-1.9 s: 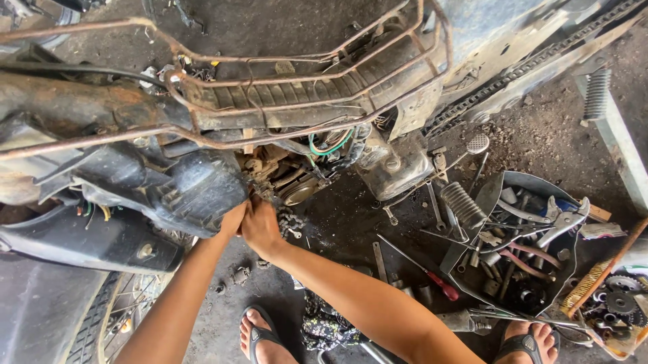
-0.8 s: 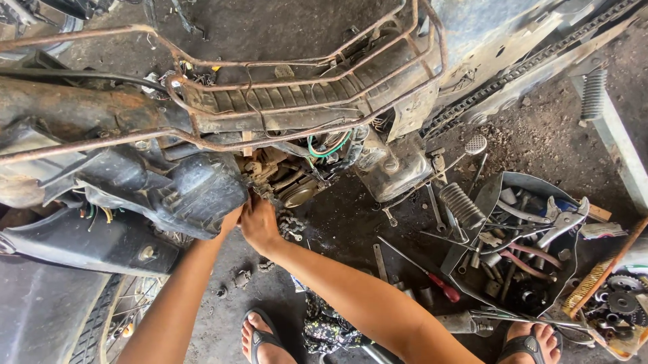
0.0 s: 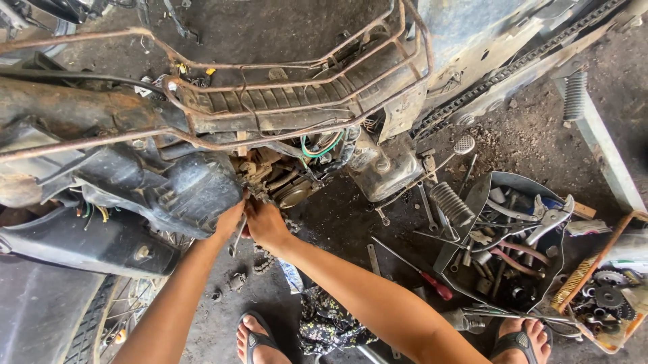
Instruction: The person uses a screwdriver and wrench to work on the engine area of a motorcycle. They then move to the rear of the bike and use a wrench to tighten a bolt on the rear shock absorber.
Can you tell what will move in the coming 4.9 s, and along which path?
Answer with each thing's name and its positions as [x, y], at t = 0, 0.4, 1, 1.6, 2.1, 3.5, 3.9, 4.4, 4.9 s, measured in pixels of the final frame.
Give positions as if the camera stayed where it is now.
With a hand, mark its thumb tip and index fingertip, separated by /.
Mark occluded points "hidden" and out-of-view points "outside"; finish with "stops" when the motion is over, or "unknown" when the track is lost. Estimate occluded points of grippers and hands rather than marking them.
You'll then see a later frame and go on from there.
silver combination wrench: [240, 233] hidden hidden [237, 237] [261, 238] hidden [246, 231] [296, 244] [311, 268]
left hand: [245, 191]/[240, 203] [230, 199]/[222, 197] [230, 200]/[225, 201] [239, 196]/[240, 201] [247, 200]/[240, 197] [240, 197]/[234, 190] [241, 197]/[234, 192] [246, 201]/[240, 198] [249, 206]/[250, 191]
right hand: [243, 206]/[244, 216] [234, 211]/[233, 205] [234, 207]/[236, 202] [244, 203]/[238, 213] [251, 210]/[252, 230] [232, 207]/[226, 207] [246, 199]/[235, 217] [271, 211]/[270, 230] [295, 263]/[304, 268]

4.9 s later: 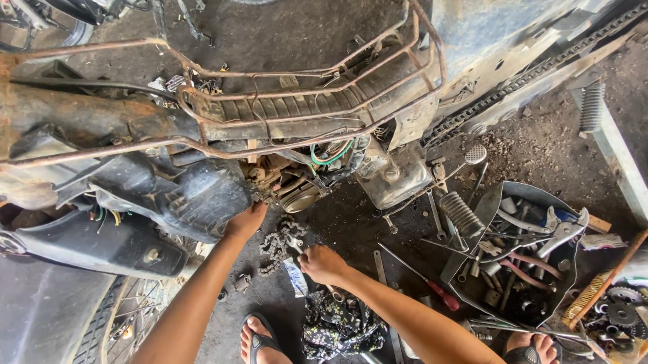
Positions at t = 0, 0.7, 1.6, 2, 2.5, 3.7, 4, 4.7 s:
left hand: [255, 206]/[256, 190] [255, 193]/[275, 179] [260, 197]/[271, 181] [248, 187]/[264, 173] [255, 192]/[270, 176] [248, 194]/[265, 176] [250, 196]/[266, 178] [262, 194]/[259, 176]
right hand: [299, 263]/[307, 269] [326, 273]/[331, 273] [315, 267]/[315, 265] [309, 215]/[306, 210] [328, 150]/[323, 112] [329, 149]/[325, 113] stops

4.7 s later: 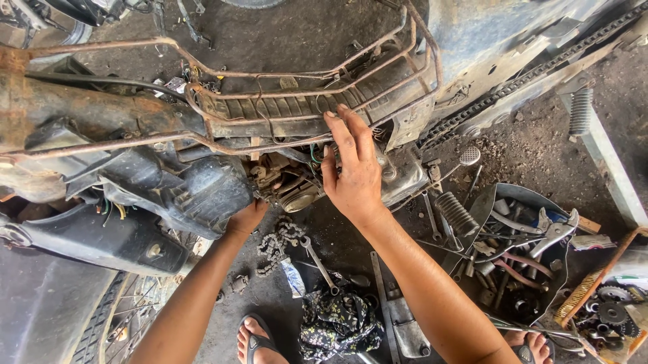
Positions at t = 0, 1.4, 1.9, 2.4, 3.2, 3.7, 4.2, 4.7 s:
small round metal sprocket part: hidden [261, 242] [275, 230] hidden hidden hidden hidden hidden
black patterned rag: [340, 323] [340, 323] [340, 323] [340, 323] [336, 324] [329, 304] [334, 304] [333, 316]
left hand: [261, 194]/[258, 176] [248, 247]/[267, 244] [264, 229]/[280, 233] [283, 211]/[285, 218] [328, 282]/[331, 278] [279, 246]/[289, 231] [284, 287]/[283, 286] [306, 339]/[319, 313]
right hand: [333, 149]/[330, 113] [326, 147]/[322, 112] [327, 147]/[323, 111] [326, 150]/[324, 115] [327, 149]/[324, 113] [327, 151]/[323, 114] [330, 161]/[334, 124] [348, 329]/[340, 310]

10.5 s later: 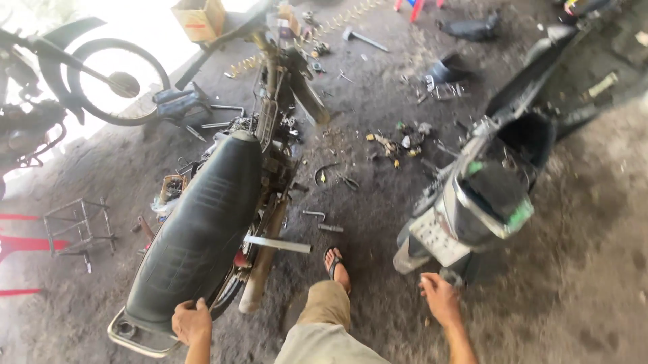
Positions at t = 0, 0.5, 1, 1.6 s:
old motorcycle with black seat: [248, 172] [259, 173] [260, 160] [239, 133]
left hand: [201, 299]/[189, 303] [170, 339]/outside [183, 315]/outside [183, 317]/outside
right hand: [424, 279]/[422, 276] [396, 156]/[394, 154] outside [327, 25]/[343, 7]

